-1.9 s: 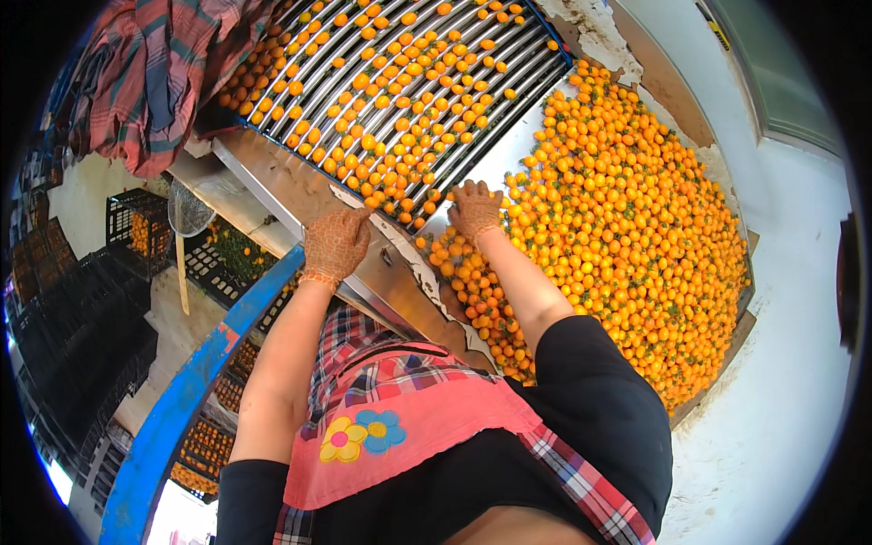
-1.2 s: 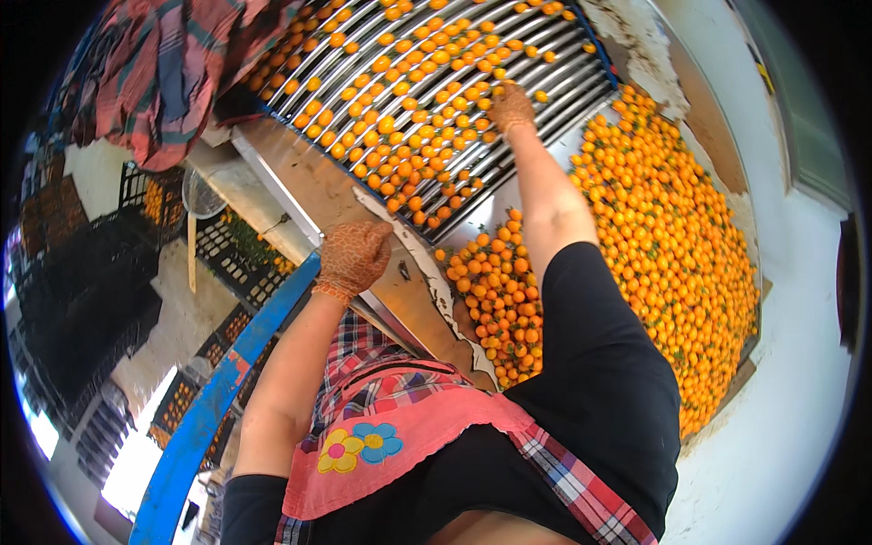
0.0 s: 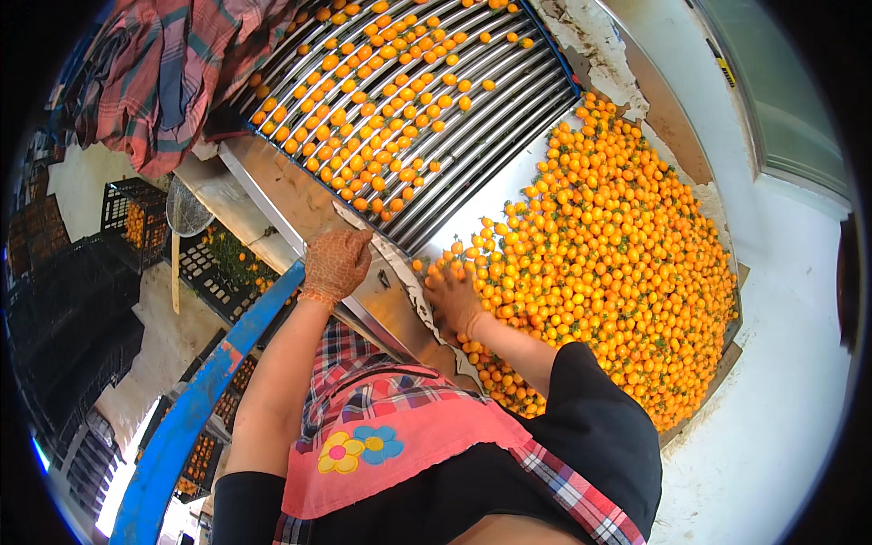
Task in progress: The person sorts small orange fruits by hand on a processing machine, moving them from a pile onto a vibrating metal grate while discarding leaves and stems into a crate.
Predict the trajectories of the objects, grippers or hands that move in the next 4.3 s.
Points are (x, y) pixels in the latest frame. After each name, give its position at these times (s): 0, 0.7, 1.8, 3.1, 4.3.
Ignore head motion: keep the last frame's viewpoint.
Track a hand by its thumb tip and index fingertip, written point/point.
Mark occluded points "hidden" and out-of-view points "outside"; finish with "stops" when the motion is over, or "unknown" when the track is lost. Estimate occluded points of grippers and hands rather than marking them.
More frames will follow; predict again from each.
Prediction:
right hand: (442, 303)/(433, 280) (532, 192)/(559, 172) (442, 260)/(465, 230) (528, 152)/(535, 137) (382, 190)/(380, 174)

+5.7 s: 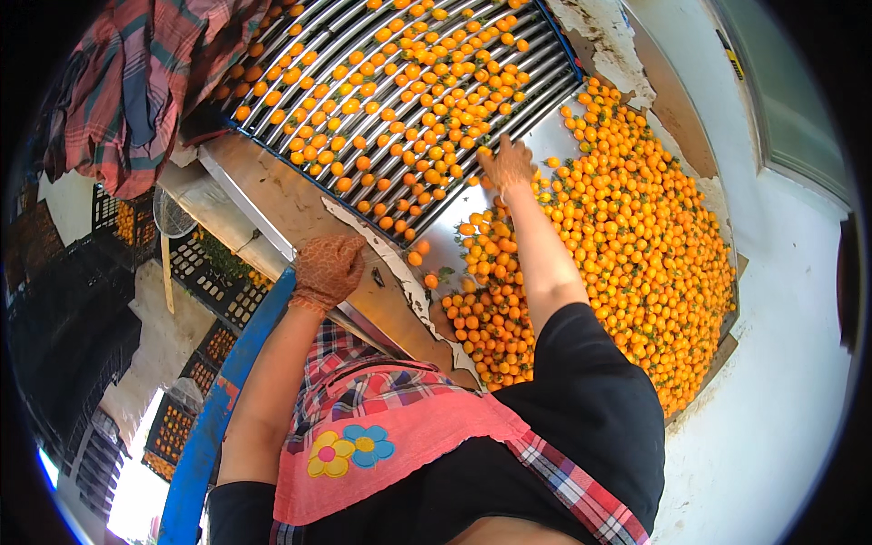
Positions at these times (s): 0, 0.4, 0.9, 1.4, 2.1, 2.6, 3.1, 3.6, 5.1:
pile of small orange fruits: (624, 252) (622, 258) (632, 260) (624, 266) (617, 291) (590, 317) (590, 317) (600, 341) (580, 323)
left hand: (357, 254)/(362, 241) (354, 254)/(357, 242) (350, 253)/(354, 241) (355, 242)/(357, 229) (363, 235)/(362, 222) (350, 223)/(350, 211) (349, 212)/(345, 200) (432, 283)/(464, 293) (442, 298)/(453, 308)
right hand: (477, 160)/(501, 143) (479, 279)/(464, 255) (531, 182)/(546, 168) (443, 238)/(460, 222) (449, 282)/(454, 263) (489, 376)/(487, 376) (487, 377)/(482, 380) (491, 366)/(476, 369) (472, 377)/(472, 372)

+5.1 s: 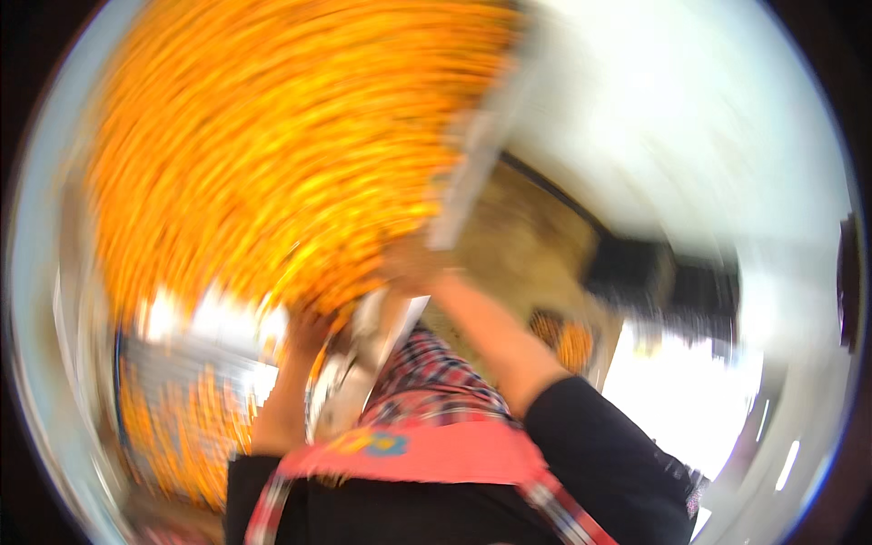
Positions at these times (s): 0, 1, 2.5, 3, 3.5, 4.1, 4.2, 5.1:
pile of small orange fruits: (293, 150) (249, 142) (260, 139) (260, 139) (260, 139) (260, 139) (260, 139) (202, 205)
left hand: (335, 323)/(339, 308) (215, 294)/(195, 284) (255, 385)/(238, 381) (190, 417)/(180, 421) (183, 392)/(167, 397) (314, 402)/(308, 403) (318, 400)/(316, 401) (303, 432)/(311, 431)
right hand: (387, 284)/(383, 284) (396, 261)/(404, 262) (398, 256)/(402, 255) (404, 258)/(409, 257) (410, 257)/(415, 254) (386, 250)/(394, 247) (384, 247)/(392, 244) (335, 296)/(314, 292)

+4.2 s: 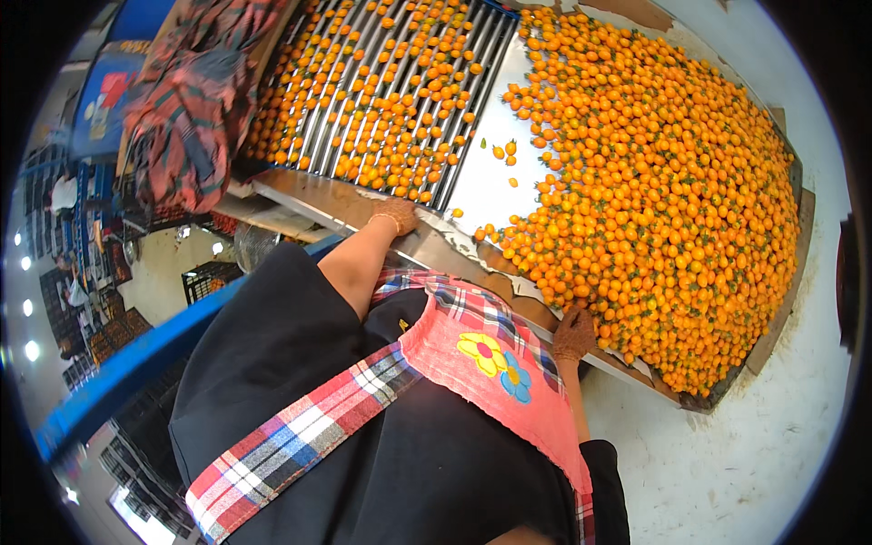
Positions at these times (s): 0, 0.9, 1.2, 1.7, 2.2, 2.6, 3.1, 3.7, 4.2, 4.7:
pile of small orange fruits: (654, 198) (614, 138) (594, 115) (635, 138) (644, 126) (616, 93) stops
left hand: (415, 218)/(408, 213) (393, 199)/(391, 208) (398, 210)/(395, 213) (387, 219)/(383, 218) (377, 218)/(376, 217) (378, 218)/(377, 215) (377, 215)/(376, 213) (381, 218)/(379, 218) (380, 215)/(379, 213) (382, 210)/(380, 208)
right hand: (574, 309)/(573, 314) (520, 252)/(525, 231) (463, 151)/(471, 141) (535, 121)/(562, 114) (548, 66)/(576, 56) (480, 38)/(482, 25) (435, 126)/(447, 105) (428, 93)/(419, 87) (428, 97)/(432, 97) (430, 131)/(431, 121)

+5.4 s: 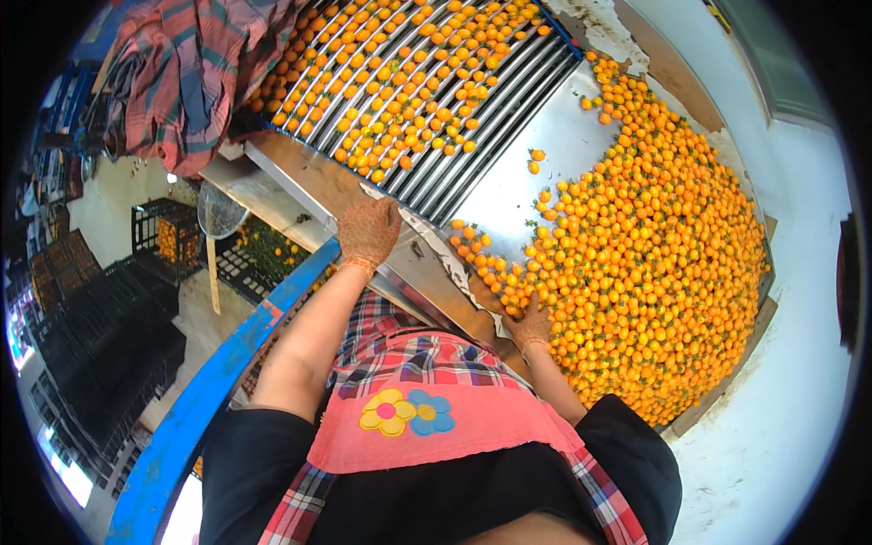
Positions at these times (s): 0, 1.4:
pile of small orange fruits: (647, 252) (661, 238)
right hand: (500, 317)/(545, 292) (487, 251)/(482, 235)

